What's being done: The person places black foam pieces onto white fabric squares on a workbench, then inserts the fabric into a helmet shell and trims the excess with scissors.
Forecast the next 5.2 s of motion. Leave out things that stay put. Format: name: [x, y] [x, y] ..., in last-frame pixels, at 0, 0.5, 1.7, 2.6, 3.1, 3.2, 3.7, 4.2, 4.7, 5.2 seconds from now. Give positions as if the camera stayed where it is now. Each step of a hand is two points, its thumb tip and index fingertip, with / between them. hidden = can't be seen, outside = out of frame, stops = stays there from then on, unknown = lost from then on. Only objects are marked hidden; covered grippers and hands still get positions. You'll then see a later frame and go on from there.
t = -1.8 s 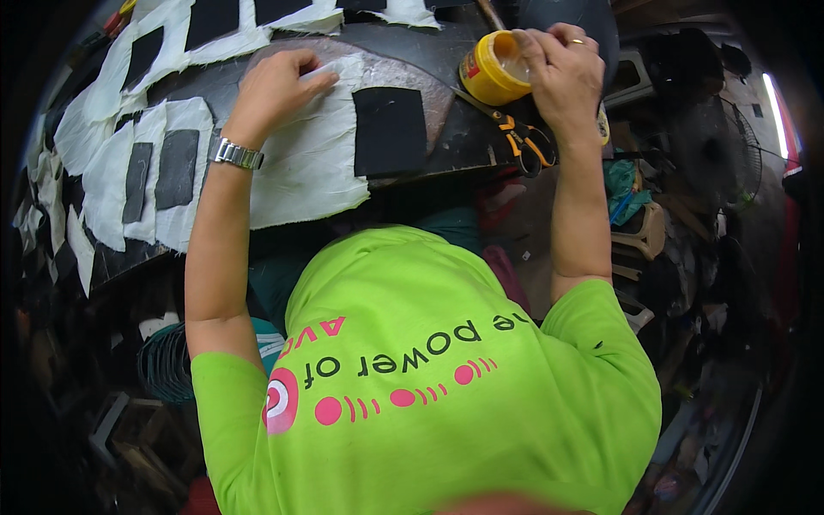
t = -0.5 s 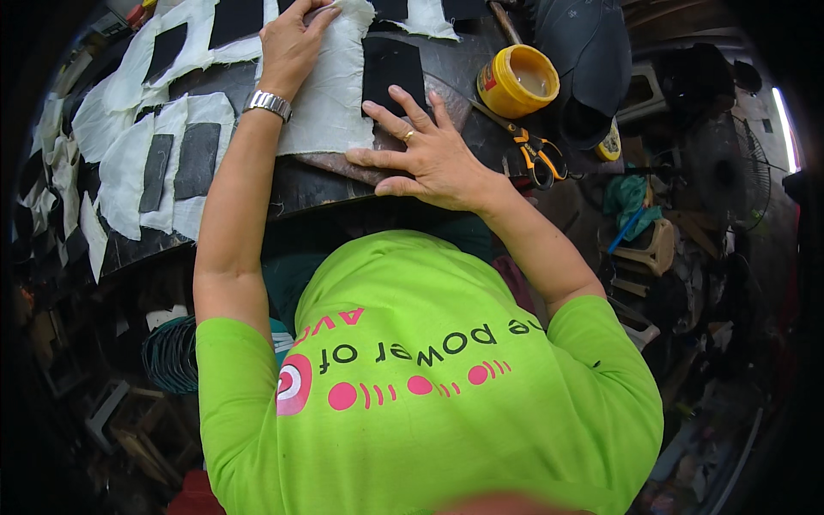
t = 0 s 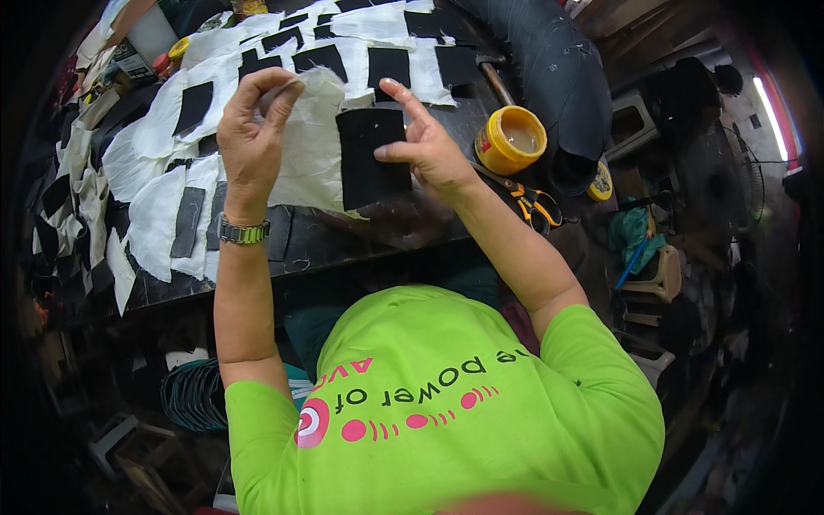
white fabric piece with black patch: [328, 148] [327, 32] [127, 193] [330, 67] stops
white fabric piece with black patch: [162, 221] [162, 221] [204, 208] [368, 180] [366, 182] [363, 182] [355, 194] [359, 191] [362, 202] [369, 158]
left hand: [296, 91]/[287, 75] [247, 213]/[237, 202] [209, 212]/[187, 206] [394, 264]/[395, 205] [366, 242]/[376, 228] [363, 242]/[372, 232] [363, 255]/[365, 246] [364, 222]/[360, 207] [373, 143]/[361, 128] [367, 109]/[358, 99]
right hand: [378, 157]/[382, 79] [376, 11]/outside [193, 89]/[187, 19] [490, 140]/[508, 131] [518, 166]/[528, 153] [501, 169]/[504, 155] [392, 163]/[379, 131] [400, 164]/[378, 148] [493, 131]/[423, 121] [396, 234]/[379, 196]

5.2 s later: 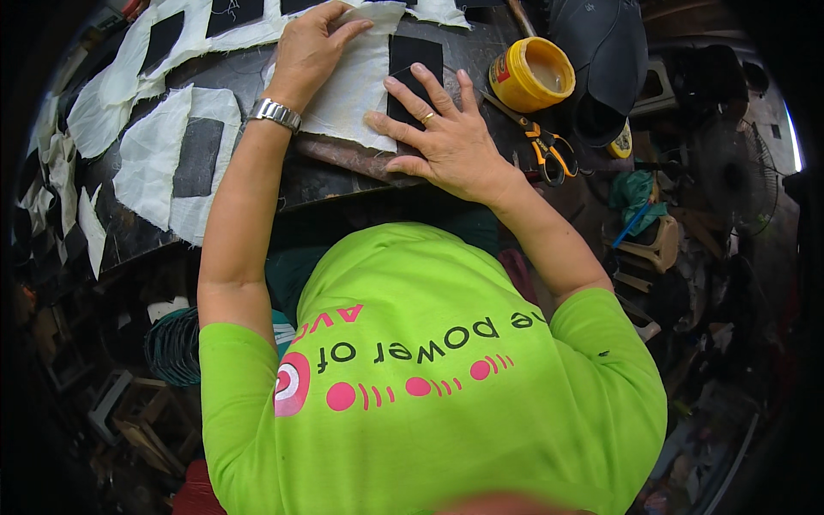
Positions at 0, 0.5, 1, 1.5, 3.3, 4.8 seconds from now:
white fabric piece with black patch: [360, 80] [367, 77] outside [115, 109] [115, 109] hidden
white fabric piece with black patch: [163, 157] [163, 157] [163, 157] [162, 156] [346, 111] [335, 112]
left hand: [362, 25]/[352, 15] [356, 28]/[351, 9] [195, 78]/[166, 60] [177, 191]/[172, 177] [335, 190]/[361, 156] [256, 127]/[342, 80]
right hand: [388, 166]/[371, 123] [433, 105]/[471, 31] outside [260, 142]/[196, 111] [538, 90]/[553, 85] [419, 125]/[432, 43]

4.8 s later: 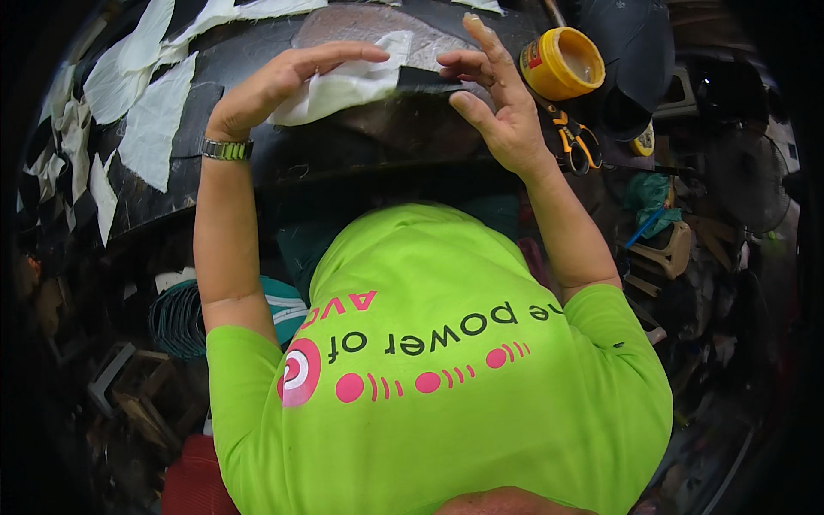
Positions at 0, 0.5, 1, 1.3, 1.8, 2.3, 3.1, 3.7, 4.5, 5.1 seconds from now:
white fabric piece with black patch: [367, 82] [370, 110] [360, 56] [362, 60] [363, 59] [350, 47] outside stops
white fabric piece with black patch: [161, 122] [161, 122] [161, 122] [161, 122] [161, 122] [161, 122] [161, 122] [158, 179] [365, 110] [363, 115]
left hand: [289, 86]/[375, 53] [345, 59]/[342, 31] outside outside outside outside [209, 159]/[194, 140] [57, 171]/[55, 148] [370, 98]/[360, 60] [351, 88]/[337, 51]
right hand: [452, 100]/[469, 22] [435, 139]/[466, 49] [449, 125]/[468, 47] [406, 115]/[403, 82] [392, 143]/[371, 94] [427, 53]/outside [262, 29]/outside [567, 38]/[564, 28] [541, 78]/[529, 61] [392, 76]/[369, 49]

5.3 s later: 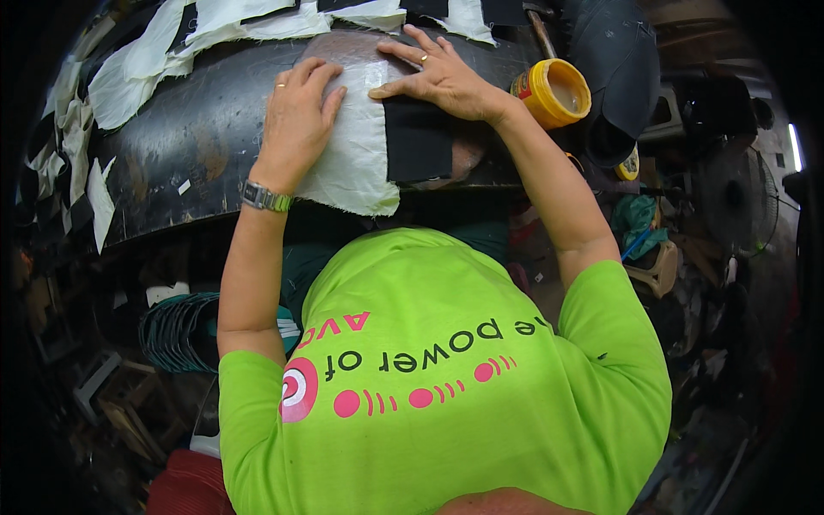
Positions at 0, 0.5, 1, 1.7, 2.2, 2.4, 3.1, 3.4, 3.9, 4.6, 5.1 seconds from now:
white fabric piece with black patch: [360, 139] [356, 95] [351, 90] [360, 86] [353, 103] [348, 83] [211, 28] [195, 28] stops
left hand: [345, 92]/[335, 66] [352, 34]/[341, 24] [350, 29]/[338, 19] [363, 19]/[353, 18] [360, 11]/[349, 11] [336, 33]/[332, 21] outside [299, 13]/outside [355, 131]/[350, 89] [342, 122]/[336, 88] [514, 126]/[520, 41]
right hand: [395, 95]/[373, 89] [546, 80]/[553, 72] [553, 112]/[567, 105] [375, 161]/[358, 115] [398, 185]/[380, 164] [478, 126]/[465, 62] [434, 125]/[455, 75] [426, 123]/[450, 73] [424, 109]/[456, 59] [513, 119]/[556, 92] [621, 146]/[658, 130]

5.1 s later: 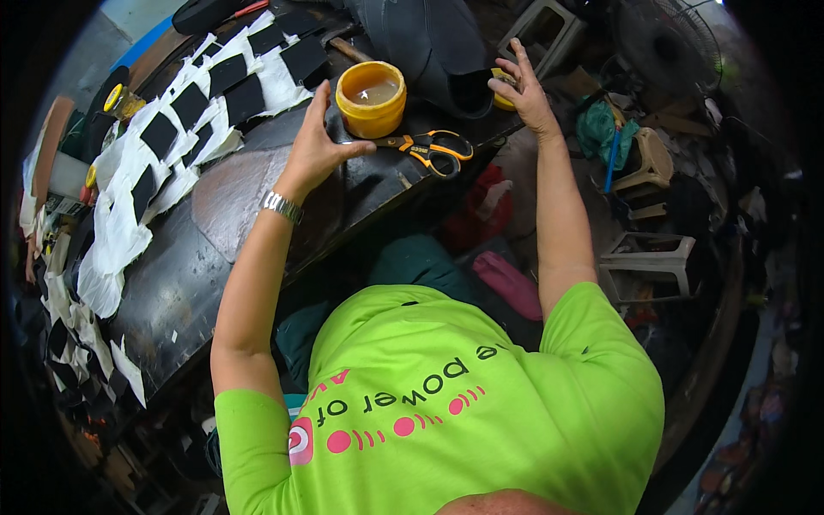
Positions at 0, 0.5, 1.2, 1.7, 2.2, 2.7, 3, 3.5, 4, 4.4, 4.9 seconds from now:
yellow glue jar: [371, 99] [372, 97] [358, 101] [358, 100] [224, 202] [224, 222] [223, 226] [219, 248] [228, 237] [227, 232] [226, 223]
yellow jar lid with dried glue: [505, 90] [503, 84] [356, 86] [352, 89] [203, 194] [233, 90] [195, 232] [202, 234] [214, 215] [221, 207] [214, 203]
left hand: [373, 146]/[328, 77] [389, 130]/[353, 70] [391, 128]/[351, 76] [394, 124]/[353, 75] [268, 212]/[210, 171] [272, 233]/[208, 205] [279, 230]/[208, 195] [201, 232]/[202, 191] [194, 207]/[176, 181] [200, 206]/[169, 184] [220, 203]/[178, 182]
right hand: [492, 82]/[518, 38] [493, 96]/[505, 51] [353, 117]/[325, 56] [352, 113]/[317, 65] [220, 220]/[173, 150] [231, 57]/[244, 8] [214, 246]/[169, 207] [208, 240]/[172, 212] [203, 200]/[183, 161] [198, 168]/[208, 113] [195, 155]/[194, 102]

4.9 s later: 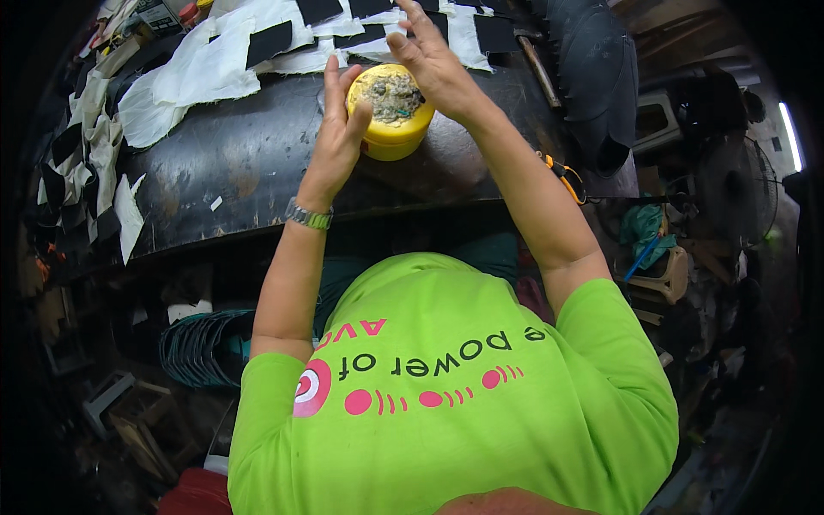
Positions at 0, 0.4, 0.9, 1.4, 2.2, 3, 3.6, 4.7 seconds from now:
yellow glue jar: [390, 126] [376, 125] [390, 119] [394, 116] [376, 108] [183, 151] [166, 145] [166, 145]
yellow jar lid with dried glue: [390, 100] [381, 110] [403, 102] [392, 97] [387, 96] [165, 143] [149, 139] [149, 139]
left hand: [386, 104]/[333, 54] [413, 152]/[360, 81] [415, 147]/[362, 86] [422, 148]/[376, 85] [409, 136]/[361, 86] [194, 149]/[142, 156] [252, 195]/[217, 175] [421, 109]/[427, 79]
right hand: [384, 44]/outside [377, 128]/[362, 91] [402, 161]/[401, 114] [430, 142]/[420, 92] [386, 141]/[379, 86] [535, 175]/[572, 124] [374, 147]/[388, 85] [592, 171]/[616, 149]

